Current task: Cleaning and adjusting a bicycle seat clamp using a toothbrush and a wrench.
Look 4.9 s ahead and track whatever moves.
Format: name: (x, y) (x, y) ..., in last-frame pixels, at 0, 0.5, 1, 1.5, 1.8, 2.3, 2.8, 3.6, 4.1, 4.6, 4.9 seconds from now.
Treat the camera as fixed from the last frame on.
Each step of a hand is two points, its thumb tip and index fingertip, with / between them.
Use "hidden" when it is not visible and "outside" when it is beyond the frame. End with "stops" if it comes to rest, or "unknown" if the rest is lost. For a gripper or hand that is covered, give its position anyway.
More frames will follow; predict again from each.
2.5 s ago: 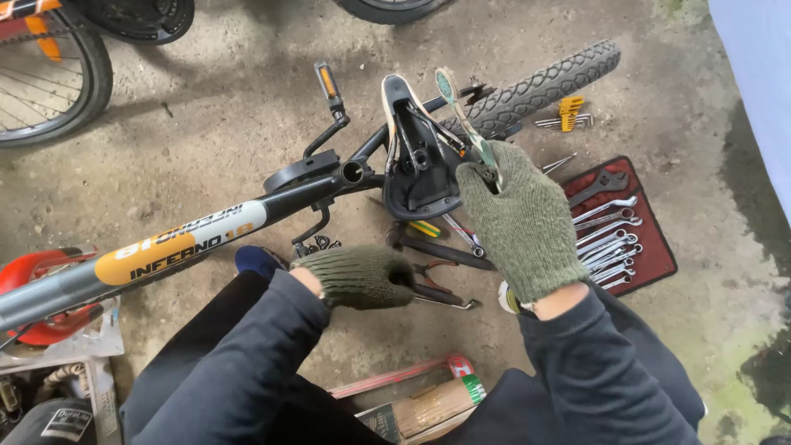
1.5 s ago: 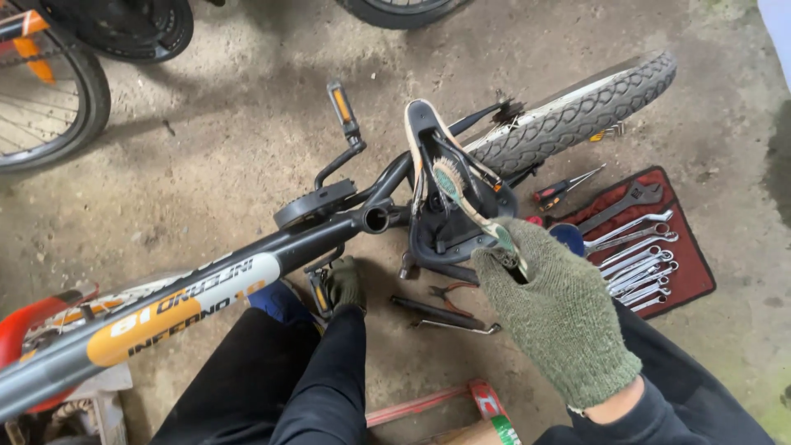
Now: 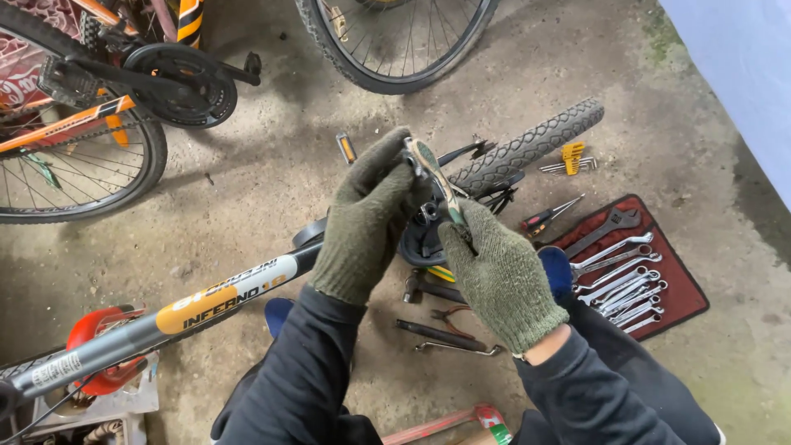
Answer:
green and white toothbrush: (445, 188) (451, 200) (460, 199) (448, 205) (455, 203) (449, 204) (426, 226) (443, 211) (441, 212) (433, 224) (429, 230)
small black metal seat clamp piece: (414, 159) (428, 173) (421, 167) (425, 180) (431, 179) (428, 176) (403, 164) (424, 180) (422, 177) (412, 171) (410, 173)
left hand: (406, 167)/(402, 132) (418, 185)/(415, 153) (407, 179)/(409, 156) (419, 191)/(426, 160) (429, 188)/(431, 160) (426, 193)/(440, 159) (392, 176)/(403, 146) (428, 198)/(434, 164) (429, 192)/(433, 160) (410, 190)/(416, 154) (402, 188)/(414, 157)
right hand: (443, 229)/(453, 197) (441, 245)/(450, 226) (442, 239)/(450, 222) (441, 246)/(449, 237) (443, 247)/(451, 234) (446, 260)/(441, 242) (419, 284)/(422, 280) (432, 271)/(426, 237) (430, 276)/(427, 232) (422, 286)/(421, 266) (415, 290)/(416, 279)

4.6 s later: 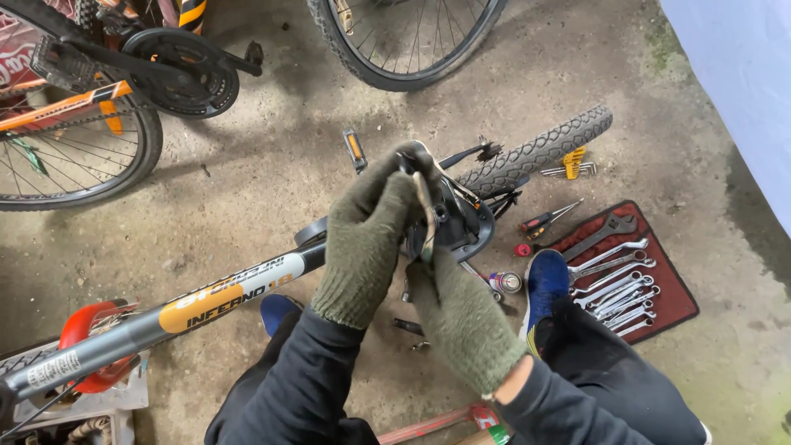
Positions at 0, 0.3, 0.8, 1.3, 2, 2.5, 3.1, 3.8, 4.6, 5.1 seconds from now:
green and white toothbrush: (429, 219) (425, 226) (446, 197) (427, 225) (429, 227) (444, 204) (432, 220) (434, 219) (438, 212) (447, 205)
small black metal seat clamp piece: (408, 164) (405, 166) (433, 181) (407, 167) (408, 170) (421, 176) (407, 170) (412, 176) (421, 183) (399, 172)
left hand: (406, 186)/(412, 147) (397, 183)/(410, 149) (431, 198)/(447, 169) (401, 184)/(409, 150) (402, 186)/(413, 153) (420, 196)/(421, 163) (405, 187)/(412, 156) (414, 193)/(419, 163) (423, 200)/(428, 171) (383, 171)/(389, 142)
right hand: (418, 284)/(416, 263) (411, 289)/(411, 276) (437, 266)/(434, 229) (411, 291)/(408, 266) (414, 288)/(411, 262) (437, 255)/(453, 247) (417, 283)/(422, 272) (416, 281)/(414, 272) (426, 275)/(426, 265) (435, 263)/(438, 256)

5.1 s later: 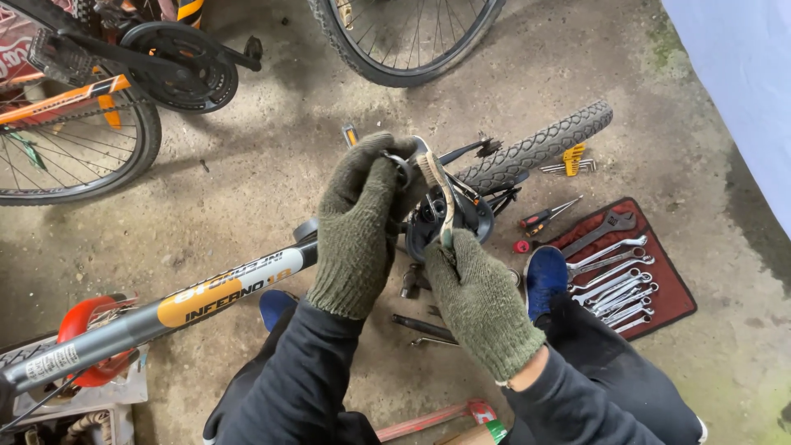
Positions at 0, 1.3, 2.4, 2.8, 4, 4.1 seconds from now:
green and white toothbrush: (447, 203) (433, 211) (506, 156) (516, 154) (438, 202) (427, 215)
small black metal seat clamp piece: (399, 169) (409, 181) (457, 195) (470, 199) (413, 169) (403, 165)
left hand: (384, 168)/(389, 139) (399, 182)/(407, 151) (449, 212)/(448, 173) (472, 245)/(465, 169) (401, 174)/(417, 147) (391, 172)/(410, 146)
right hand: (435, 260)/(439, 253) (418, 275)/(417, 268) (469, 216)/(464, 199) (497, 206)/(484, 213) (432, 268)/(430, 243) (415, 278)/(415, 262)

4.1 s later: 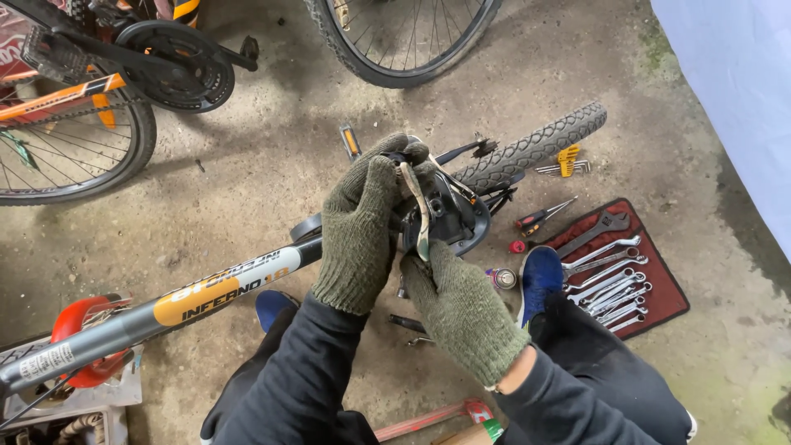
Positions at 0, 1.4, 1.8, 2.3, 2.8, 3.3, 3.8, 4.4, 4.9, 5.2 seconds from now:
green and white toothbrush: (423, 211) (429, 195) (417, 208) (426, 200) (419, 212) (431, 198) (409, 206) (419, 193) (402, 210) (403, 210)
small black metal seat clamp piece: (399, 161) (409, 163) (398, 157) (403, 161) (399, 160) (408, 164) (393, 156) (387, 164) (385, 159) (378, 157)
left hand: (388, 168)/(406, 142) (404, 174)/(410, 145) (388, 163)/(402, 141) (399, 171)/(410, 143) (382, 161)/(403, 139) (396, 174)/(410, 145) (374, 158)/(397, 135) (360, 149)/(377, 132) (360, 157)/(390, 140) (349, 155)/(384, 138)
right hand: (411, 274)/(411, 259) (417, 254)/(416, 244) (399, 268)/(395, 252) (393, 292)/(406, 253) (413, 281)/(407, 260) (422, 261)/(426, 243) (397, 272)/(405, 258) (418, 252)/(423, 237) (399, 269)/(412, 259) (405, 270)/(417, 262)

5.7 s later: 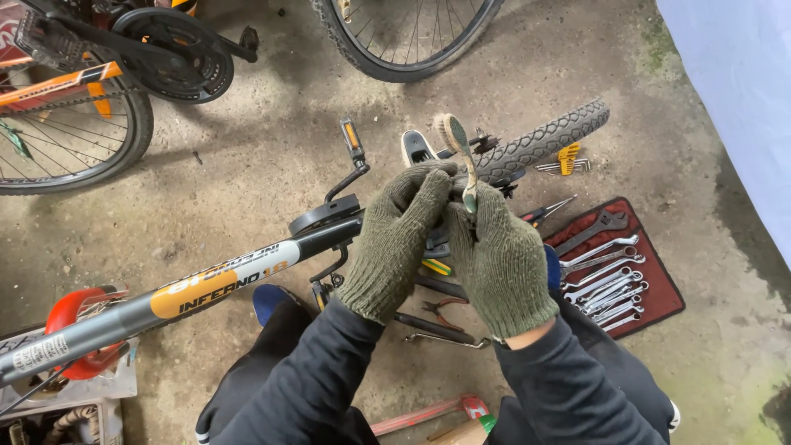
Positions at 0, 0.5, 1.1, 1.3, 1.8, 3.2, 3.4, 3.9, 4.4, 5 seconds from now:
green and white toothbrush: (468, 164) (529, 139) (471, 165) (433, 190) (429, 190) (440, 185) (437, 194) (439, 185) (435, 188) (422, 191)
small black metal seat clamp piece: (452, 188) (468, 192) (417, 165) (397, 152) (398, 149) (413, 147) (409, 151) (407, 150) (397, 155) (390, 152)
left hand: (440, 184)/(458, 172) (472, 189)/(473, 161) (404, 178)/(414, 134) (398, 174)/(399, 130) (400, 167)/(405, 133) (417, 172)/(418, 138) (412, 177)/(411, 141) (407, 173)/(406, 134) (386, 163)/(389, 140) (393, 161)/(387, 142)
right hand: (453, 214)/(462, 186) (494, 192)/(474, 183) (439, 227)/(435, 227) (426, 250)/(432, 229) (418, 256)/(420, 240) (433, 256)/(427, 229) (426, 263)/(429, 240) (435, 255)/(438, 227) (438, 251)/(445, 227) (420, 251)/(427, 234)

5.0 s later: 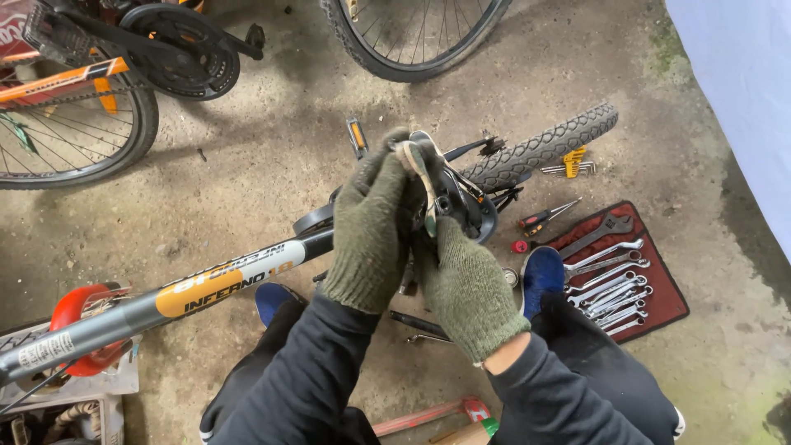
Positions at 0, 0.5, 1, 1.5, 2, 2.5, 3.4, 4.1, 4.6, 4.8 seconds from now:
green and white toothbrush: (428, 189) (425, 197) (436, 184) (448, 182) (437, 203) (453, 190) (438, 219) (434, 222) (452, 197) (433, 204)
small black metal seat clamp piece: (397, 150) (401, 162) (409, 150) (425, 154) (411, 145) (440, 173) (424, 174) (418, 166) (434, 174) (415, 154)
left hand: (399, 158)/(393, 139) (388, 152)/(396, 133) (409, 155)/(399, 119) (421, 168)/(411, 129) (407, 168)/(411, 125) (443, 198)/(440, 149) (420, 191)/(436, 145) (415, 185)/(427, 138) (440, 204)/(431, 146) (416, 180)/(407, 133)
right hand: (424, 250)/(432, 232) (408, 252)/(414, 230) (444, 236)/(453, 223) (436, 236)/(448, 228) (424, 273)/(437, 252) (437, 257)/(450, 232) (413, 288)/(415, 279) (412, 287)/(415, 280) (427, 258)/(437, 240) (415, 269)/(421, 250)

